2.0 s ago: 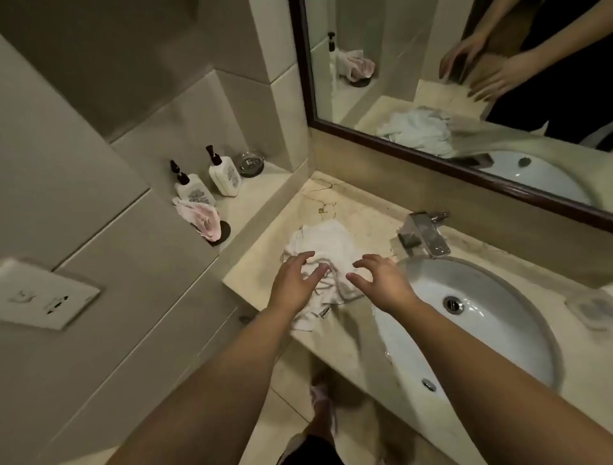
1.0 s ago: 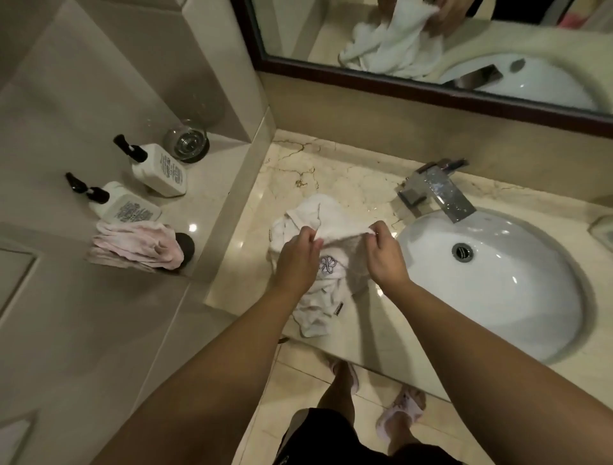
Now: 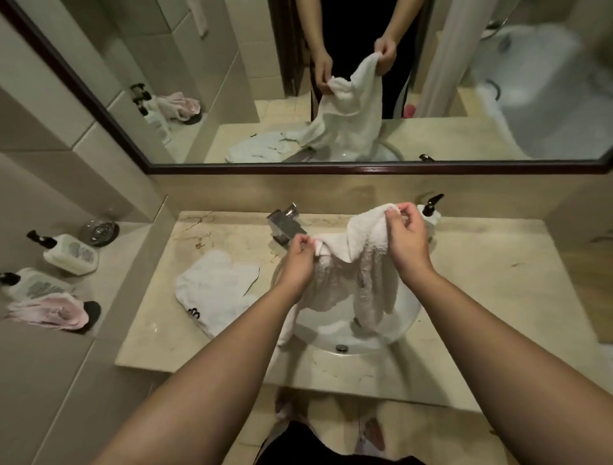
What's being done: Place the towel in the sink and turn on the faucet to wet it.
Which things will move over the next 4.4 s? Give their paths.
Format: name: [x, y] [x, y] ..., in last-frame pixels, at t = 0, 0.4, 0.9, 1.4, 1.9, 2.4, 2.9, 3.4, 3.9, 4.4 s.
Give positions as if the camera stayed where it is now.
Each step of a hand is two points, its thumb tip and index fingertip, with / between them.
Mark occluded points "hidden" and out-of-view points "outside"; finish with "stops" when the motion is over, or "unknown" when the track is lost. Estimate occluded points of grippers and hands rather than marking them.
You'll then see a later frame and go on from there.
white towel with flower emblem: [352, 268] [351, 262] [334, 308] [326, 302] [327, 309] [325, 298] [319, 291] [328, 295] [339, 276] [340, 253]
round chrome drain stopper: [343, 273] [343, 273] [343, 273] [343, 273] [343, 270] [333, 261] [333, 261] [333, 261] hidden hidden
left hand: [311, 239]/[315, 246] [323, 238]/[325, 246] [311, 282]/[314, 284] [301, 272]/[304, 278] [303, 271]/[305, 275] [298, 266]/[301, 267] [295, 254]/[300, 258] [308, 252]/[311, 264] [307, 225]/[305, 233] [307, 200]/[310, 211]
right hand: [390, 208]/[388, 215] [393, 220]/[390, 226] [366, 284]/[375, 283] [340, 284]/[345, 279] [338, 287]/[344, 276] [317, 228]/[314, 234] [294, 202]/[299, 206] [330, 266]/[336, 277] [366, 252]/[376, 255] [363, 222]/[371, 230]

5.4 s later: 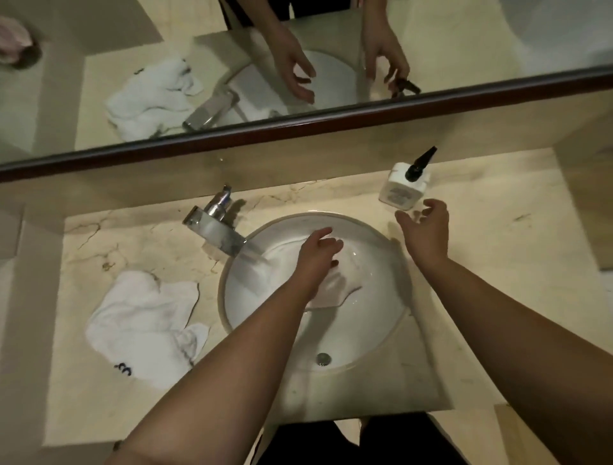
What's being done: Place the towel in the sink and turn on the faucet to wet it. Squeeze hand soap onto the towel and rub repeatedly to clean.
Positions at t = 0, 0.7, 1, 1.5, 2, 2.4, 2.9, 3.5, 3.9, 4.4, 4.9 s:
white soap bottle with black pump: [405, 185] [381, 206] [359, 234] [315, 284] [305, 313] [330, 312] [360, 292] [395, 197] [391, 192] stops
left hand: [340, 243]/[334, 230] [376, 232]/[362, 198] [357, 262]/[346, 235] [325, 321]/[300, 311] [321, 351]/[303, 331] [345, 349]/[324, 327] [356, 323]/[343, 291] [393, 198]/[376, 182] [363, 204]/[359, 195] [241, 261]/[247, 257] [242, 268]/[247, 262]
right hand: [398, 213]/[423, 203] [387, 209]/[398, 191] [369, 238]/[373, 209] [287, 307]/[305, 243] [284, 330]/[284, 277] [307, 320]/[315, 276] [361, 290]/[364, 275] [398, 210]/[406, 189] [397, 213]/[413, 203] [255, 220]/[256, 204] [231, 214]/[218, 194]

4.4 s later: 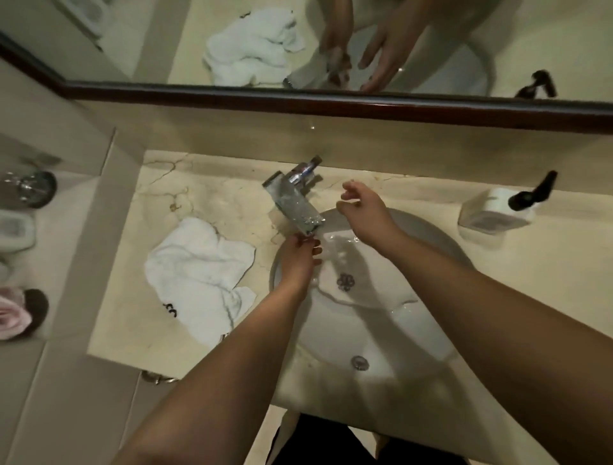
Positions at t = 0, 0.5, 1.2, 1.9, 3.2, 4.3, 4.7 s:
white towel with flower emblem: [364, 273] [364, 273] [374, 273] [365, 280] [408, 274] [383, 275] [392, 274]
left hand: [309, 240]/[315, 237] [306, 247]/[313, 242] [361, 257]/[360, 249] [388, 252]/[402, 257] [347, 274]/[353, 284] [395, 286]/[368, 290] [347, 317]/[327, 303]
right hand: [339, 202]/[342, 185] [316, 189]/[307, 164] [392, 277]/[401, 281] [403, 271]/[398, 263] [427, 283]/[419, 268] [421, 296]/[434, 307] [458, 281]/[476, 290]

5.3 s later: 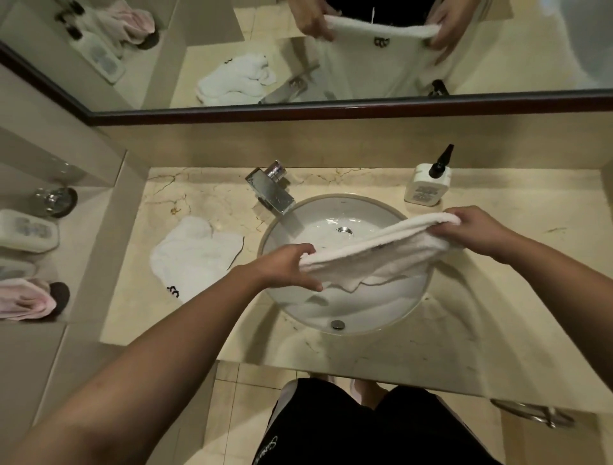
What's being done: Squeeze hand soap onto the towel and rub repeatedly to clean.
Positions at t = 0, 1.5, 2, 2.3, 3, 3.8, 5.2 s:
white towel with flower emblem: [378, 254] [342, 222] [347, 243] [340, 221] [354, 233] [364, 228] [314, 232]
left hand: [320, 284]/[311, 261] [327, 205]/[356, 228] [319, 220]/[350, 230] [335, 214]/[354, 229] [353, 210]/[362, 226] [354, 212]/[371, 221] [315, 208]/[324, 219]
right hand: [429, 227]/[431, 231] [352, 190]/[352, 226] [381, 211]/[346, 226] [354, 194]/[347, 225] [352, 205]/[351, 232] [370, 189]/[363, 219] [324, 195]/[320, 226]

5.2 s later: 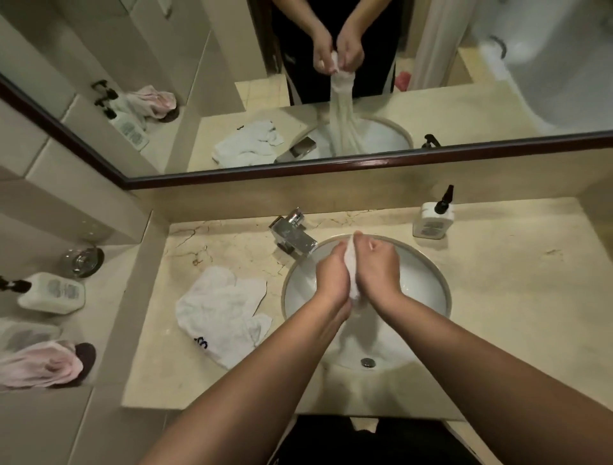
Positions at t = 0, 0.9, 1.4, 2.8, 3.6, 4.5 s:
white towel with flower emblem: [351, 268] [335, 268] [336, 272] [339, 258] [378, 295] [390, 269]
left hand: [349, 247]/[359, 256] [333, 245]/[347, 253] [339, 235]/[365, 253] [338, 227]/[347, 250] [336, 228]/[324, 260] [377, 235]/[392, 247]
right hand: [358, 235]/[359, 263] [350, 235]/[343, 263] [341, 225]/[339, 257] [343, 237]/[344, 267] [401, 277]/[412, 283] [386, 216]/[384, 247]

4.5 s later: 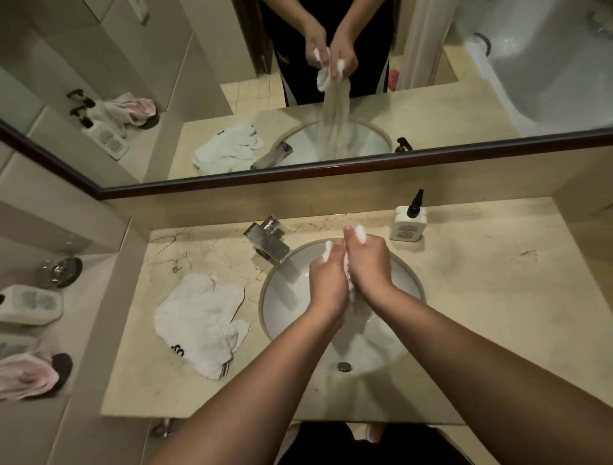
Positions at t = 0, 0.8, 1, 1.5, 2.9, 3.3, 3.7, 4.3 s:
white towel with flower emblem: [349, 278] [350, 265] [344, 262] [343, 259] [338, 263] [323, 253] [343, 261] [337, 293]
left hand: [336, 244]/[351, 256] [342, 240]/[350, 250] [340, 245]/[350, 251] [342, 251]/[352, 261] [326, 238]/[336, 250] [318, 232]/[327, 244] [334, 242]/[345, 253] [309, 265]/[311, 274]
right hand: [345, 225]/[343, 256] [349, 219]/[345, 247] [345, 229]/[342, 256] [344, 241]/[341, 267] [337, 225]/[331, 252] [325, 228]/[318, 255] [346, 224]/[338, 251] [358, 267]/[365, 279]

